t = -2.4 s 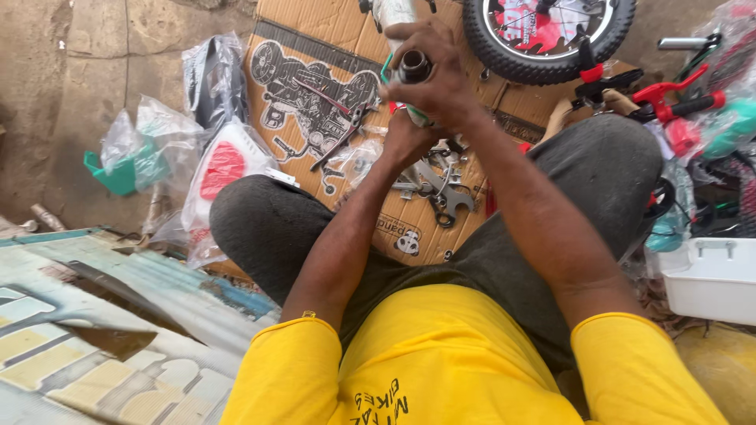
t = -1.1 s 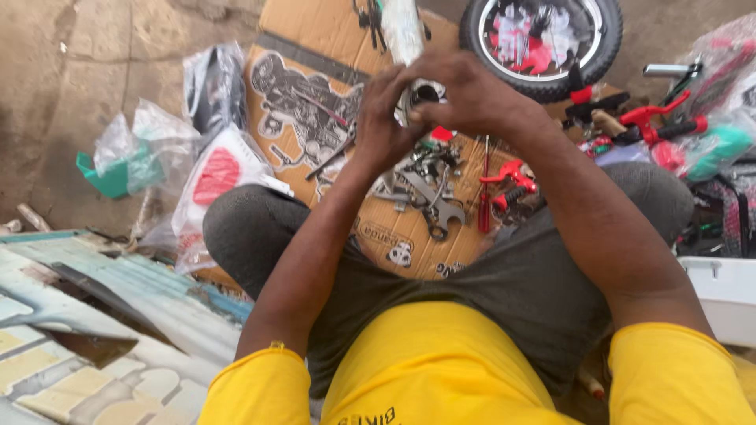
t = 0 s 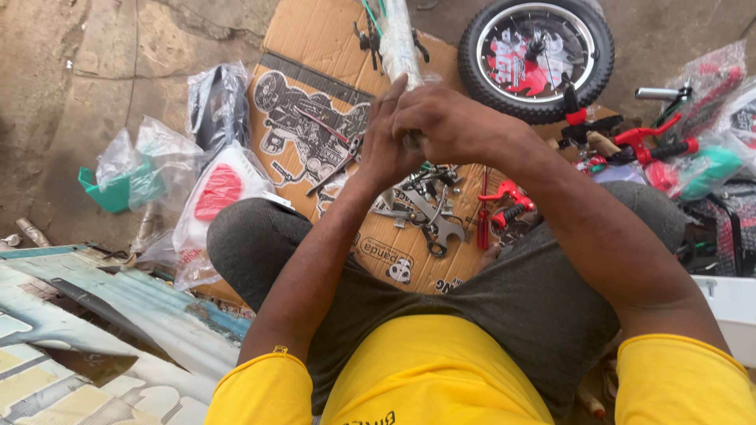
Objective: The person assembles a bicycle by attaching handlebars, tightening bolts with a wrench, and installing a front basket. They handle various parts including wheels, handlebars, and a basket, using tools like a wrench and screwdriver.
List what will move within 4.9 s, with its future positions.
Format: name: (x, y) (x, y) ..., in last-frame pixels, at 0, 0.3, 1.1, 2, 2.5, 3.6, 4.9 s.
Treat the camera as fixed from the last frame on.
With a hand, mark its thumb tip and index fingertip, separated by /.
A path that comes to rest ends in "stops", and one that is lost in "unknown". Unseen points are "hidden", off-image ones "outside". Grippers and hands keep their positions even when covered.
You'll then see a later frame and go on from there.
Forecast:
large silver double-ended wrench: (424, 209) (424, 209) (424, 209) (424, 209) (416, 211) (454, 185) (491, 159)
plastic-wrapped bicycle frame: (398, 50) (397, 41) (407, 74) (405, 111) (398, 83) (397, 70) (394, 69)
dark headset locknut: (412, 139) (413, 132) (428, 121) (411, 133) (411, 133) (411, 133) (418, 132)
left hand: (432, 128)/(414, 87) (431, 134)/(405, 86) (433, 131)/(433, 101) (442, 142)/(419, 122) (446, 142)/(427, 122) (449, 147)/(434, 122) (452, 147)/(435, 124)
right hand: (405, 136)/(399, 128) (414, 135)/(419, 119) (434, 104)/(431, 91) (452, 205)/(450, 200) (427, 221)/(429, 214) (479, 195)/(474, 188) (563, 181)/(583, 145)

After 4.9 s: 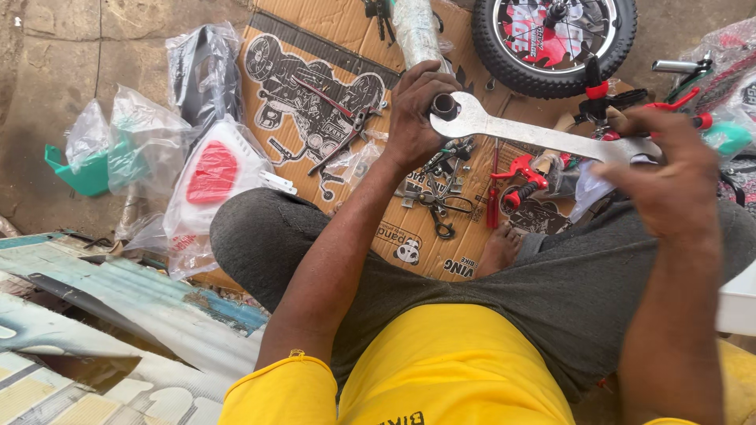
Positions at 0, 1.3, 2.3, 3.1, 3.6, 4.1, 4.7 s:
large silver double-ended wrench: (550, 139) (418, 57) hidden (532, 116) (414, 55) (492, 163) (395, 93)
plastic-wrapped bicycle frame: (416, 32) (404, 47) (404, 30) (407, 38) (397, 49) (399, 41) (403, 36)
dark headset locknut: (444, 106) (438, 104) (431, 114) (431, 114) (433, 121) (422, 117) (422, 114)
left hand: (476, 122)/(459, 97) (464, 119)/(449, 79) (463, 118)/(442, 83) (465, 124)/(449, 98) (458, 127)/(440, 92) (450, 128)/(437, 106) (453, 118)/(427, 75)
right hand: (601, 160)/(625, 121) (323, 9)/(336, 3) unknown

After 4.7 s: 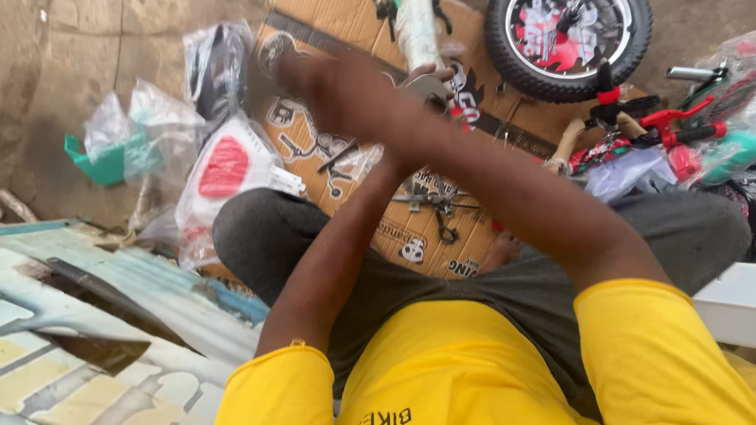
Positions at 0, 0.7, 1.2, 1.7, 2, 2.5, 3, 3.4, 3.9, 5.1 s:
large silver double-ended wrench: (408, 90) (420, 51) (477, 177) (407, 104) (473, 179) (291, 69) (472, 33) (508, 164) (544, 78) hidden
plastic-wrapped bicycle frame: (417, 35) (403, 39) (418, 32) (414, 20) (421, 32) (418, 27) (422, 25) (423, 27) (423, 26) (433, 8)
dark headset locknut: (433, 113) (433, 112) (442, 111) (442, 111) (442, 111) (445, 107) (448, 105) (441, 111) (441, 111) (441, 93)
left hand: (464, 118)/(439, 74) (459, 118)/(441, 86) (463, 117)/(452, 96) (461, 121)/(442, 81) (463, 118)/(455, 94) (466, 118)/(456, 86) (472, 120)/(456, 84) (470, 126)/(457, 92) (465, 123)/(454, 90) (469, 94)/(463, 62)
right hand: (325, 110)/(313, 85) outside (503, 213)/(493, 199) (323, 46)/(329, 32) (476, 223)/(472, 214) (335, 98)/(338, 74) outside (525, 170)/(522, 158) (535, 42)/(540, 51) (433, 103)/(446, 83)

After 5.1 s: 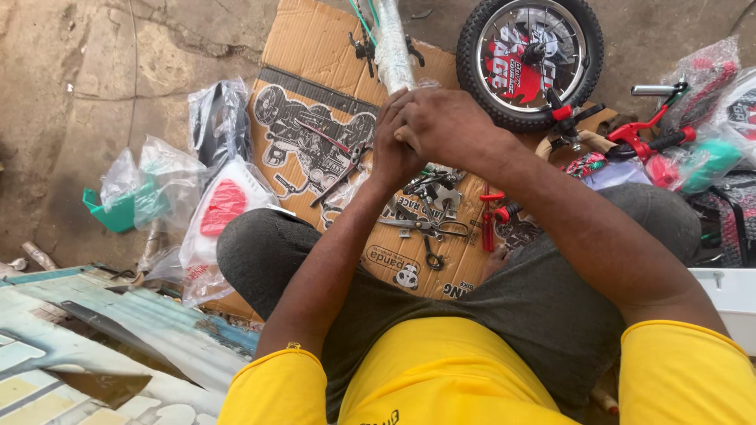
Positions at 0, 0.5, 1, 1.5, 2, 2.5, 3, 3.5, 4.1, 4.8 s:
plastic-wrapped bicycle frame: (393, 57) (392, 60) (391, 61) (390, 64) (387, 52) (384, 47) (383, 45) (382, 48) (382, 45) (377, 32)
dark headset locknut: (408, 128) (408, 131) (409, 134) (409, 137) (408, 137) (406, 137) (405, 137) (405, 129) (409, 120) (420, 108)
left hand: (436, 126)/(426, 99) (436, 132)/(426, 101) (430, 129)/(419, 97) (430, 135)/(418, 103) (426, 136)/(416, 102) (421, 130)/(419, 103) (428, 130)/(416, 96) (423, 132)/(413, 96) (426, 134)/(414, 93) (432, 122)/(403, 103)
right hand: (401, 137)/(412, 118) (401, 139)/(408, 125) (397, 141)/(419, 120) (399, 144)/(416, 123) (403, 151)/(386, 145) (411, 145)/(388, 139) (398, 141)/(408, 119) (401, 138)/(412, 114) (398, 137)/(411, 112) (422, 104)/(420, 110)

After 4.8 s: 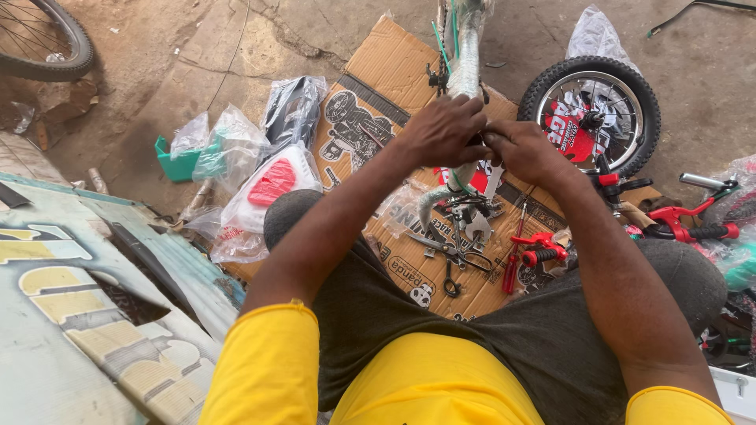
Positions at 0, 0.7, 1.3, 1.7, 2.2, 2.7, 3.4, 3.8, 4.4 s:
plastic-wrapped bicycle frame: (465, 65) (468, 80) (458, 87) (462, 87) (466, 84) stops
dark headset locknut: (484, 139) (495, 139) (495, 131) (469, 138) (461, 150) stops
left hand: (492, 154)/(469, 132) (494, 127)/(463, 135) (475, 147)/(459, 133) (487, 151)/(461, 132) (480, 165)/(465, 130) (476, 162)/(464, 128) (480, 163)/(460, 119) (477, 162)/(462, 120) (480, 164)/(468, 128)
right hand: (488, 135)/(483, 141) (493, 147)/(497, 141) (490, 132)/(495, 126) (471, 125)/(480, 116) (449, 146)/(493, 145) (465, 159)/(455, 138) (460, 150)/(485, 137) (462, 163)/(462, 135) (470, 162)/(460, 146)

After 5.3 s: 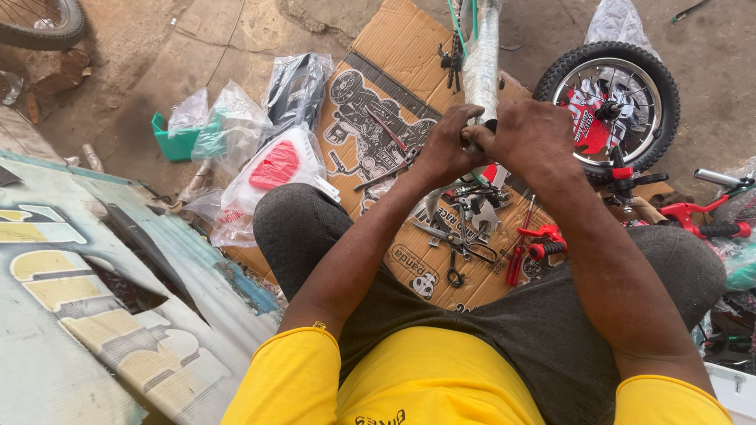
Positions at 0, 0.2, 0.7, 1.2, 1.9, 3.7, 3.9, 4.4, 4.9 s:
white plastic bicycle basket: (732, 392) (732, 392) (732, 392) (732, 392) (732, 392) (722, 226) (624, 234) (545, 257) (496, 226)
plastic-wrapped bicycle frame: (481, 71) (480, 67) (478, 69) (478, 75) (476, 88) (469, 101) stops
dark headset locknut: (478, 133) (478, 134) (479, 137) (478, 141) (560, 177) hidden hidden hidden hidden
left hand: (496, 158)/(478, 109) (492, 156)/(479, 109) (486, 157)/(478, 111) (486, 161)/(478, 110) (530, 182)/(531, 151) (436, 106)/(438, 99) (435, 122)/(445, 119) (473, 140)/(475, 130) (479, 135)/(484, 137)
right hand: (470, 137)/(510, 132) (478, 142)/(490, 124) (481, 146)/(467, 126) (481, 146)/(471, 135) (549, 189)/(557, 162) (728, 324)/(727, 311) (702, 327)/(693, 305) (595, 302)/(586, 284) (512, 277)/(513, 263)

